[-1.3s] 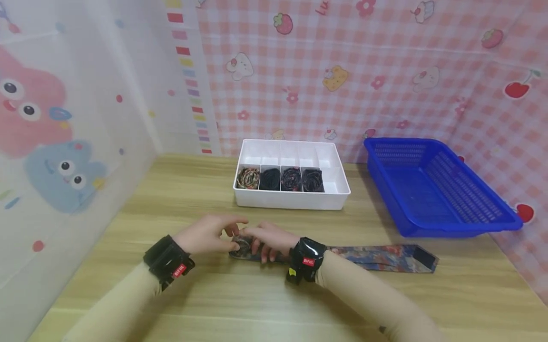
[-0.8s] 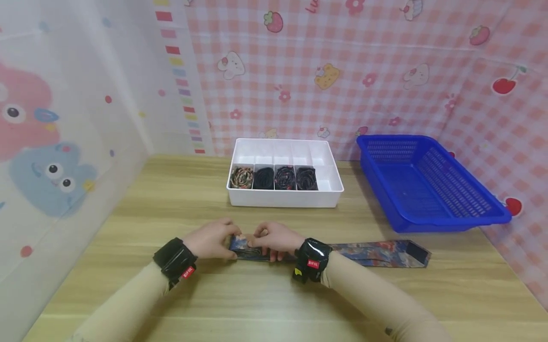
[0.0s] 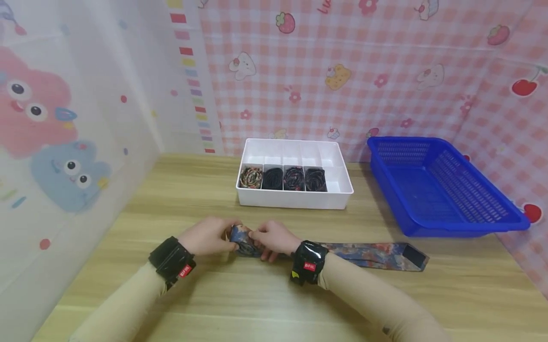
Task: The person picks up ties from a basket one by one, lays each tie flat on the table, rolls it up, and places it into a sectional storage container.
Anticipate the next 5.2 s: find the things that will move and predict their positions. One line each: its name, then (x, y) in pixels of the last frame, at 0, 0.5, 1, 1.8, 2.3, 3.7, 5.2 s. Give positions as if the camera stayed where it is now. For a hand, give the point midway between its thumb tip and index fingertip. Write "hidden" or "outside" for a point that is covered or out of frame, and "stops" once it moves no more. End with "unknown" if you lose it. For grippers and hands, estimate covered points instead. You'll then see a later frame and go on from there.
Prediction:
blue and orange patterned tie: (330, 252) (268, 244) (271, 246) (275, 246) (275, 247) (279, 243) (299, 249)
left hand: (242, 235) (262, 235) (259, 244) (269, 233) (272, 240) (274, 231) (293, 251)
right hand: (253, 237) (269, 240) (280, 241) (276, 240) (278, 241) (283, 235) (308, 253)

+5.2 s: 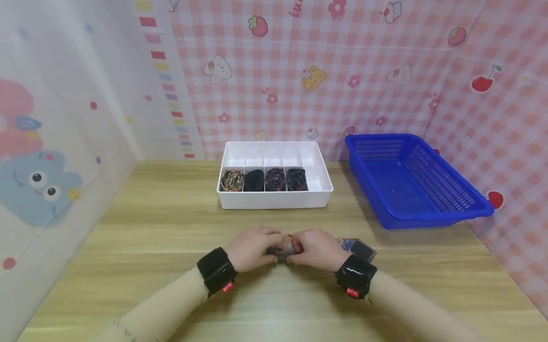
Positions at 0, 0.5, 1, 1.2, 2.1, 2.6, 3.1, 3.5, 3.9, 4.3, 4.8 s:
blue and orange patterned tie: (283, 249) (281, 249) (268, 242) (262, 239) (280, 238) (270, 237) (277, 233) (289, 235) (288, 234) (293, 244) (274, 249)
left hand: (277, 251) (276, 246) (262, 237) (256, 232) (279, 246) (263, 228) (271, 223) (290, 221) (292, 225) (291, 239) (273, 247)
right hand: (292, 252) (290, 252) (275, 248) (266, 242) (285, 237) (277, 238) (280, 229) (293, 231) (293, 237) (299, 240) (293, 252)

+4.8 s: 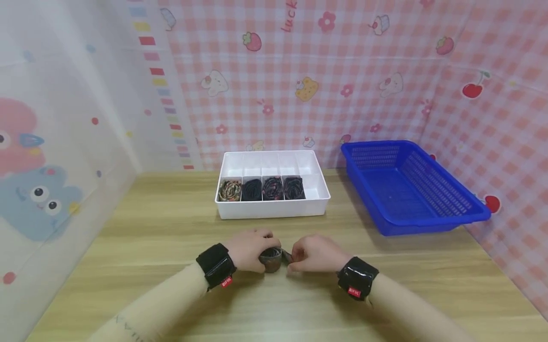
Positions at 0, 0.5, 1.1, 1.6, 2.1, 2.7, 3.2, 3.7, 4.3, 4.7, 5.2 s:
blue and orange patterned tie: (272, 257) (270, 250) (275, 248) (281, 247) (298, 171) (316, 175) (317, 186) (312, 190) stops
left hand: (271, 255) (268, 248) (279, 247) (282, 248) (300, 163) (310, 173) (312, 184) unknown
right hand: (291, 260) (282, 256) (282, 251) (283, 249) (320, 195) (317, 198) (316, 199) (326, 196) (331, 206) (333, 209) (330, 205)

